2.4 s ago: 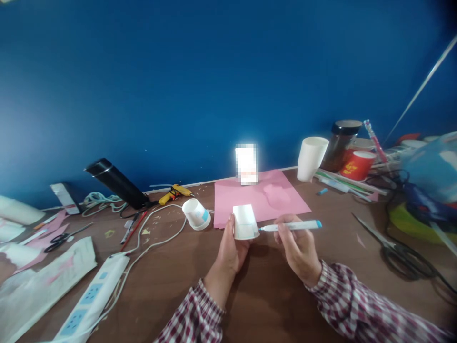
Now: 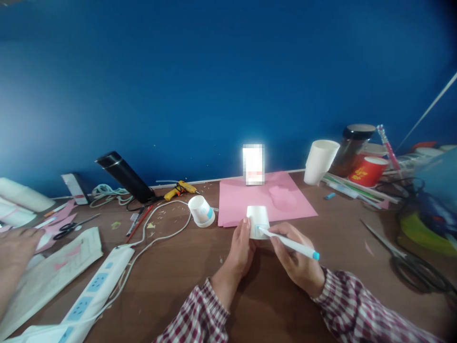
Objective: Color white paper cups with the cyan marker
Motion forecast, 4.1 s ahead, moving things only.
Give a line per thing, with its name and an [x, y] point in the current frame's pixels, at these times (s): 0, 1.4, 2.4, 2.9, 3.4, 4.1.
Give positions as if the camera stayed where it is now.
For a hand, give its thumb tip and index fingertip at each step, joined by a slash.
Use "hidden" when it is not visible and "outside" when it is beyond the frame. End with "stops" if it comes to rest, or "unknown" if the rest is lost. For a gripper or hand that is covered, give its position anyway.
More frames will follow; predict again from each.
cyan marker with white barrel: [290, 243] [294, 237] [295, 235] [296, 243] [293, 242] [293, 239]

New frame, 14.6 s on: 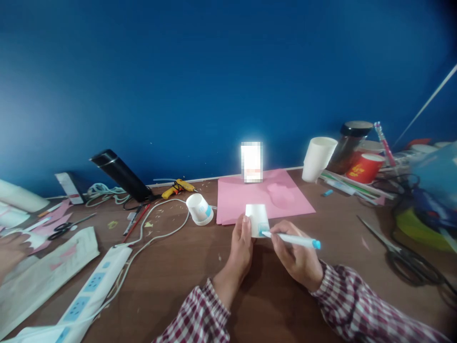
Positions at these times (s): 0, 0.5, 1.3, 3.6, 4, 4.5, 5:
cyan marker with white barrel: [291, 239] [291, 238] [293, 237] [296, 230] stops
right hand: [274, 234]/[271, 236] [275, 233]/[272, 234] [275, 232]/[273, 231] [279, 227]/[277, 226] [279, 228]/[277, 228] [279, 228]/[277, 228] [279, 230]/[276, 232]

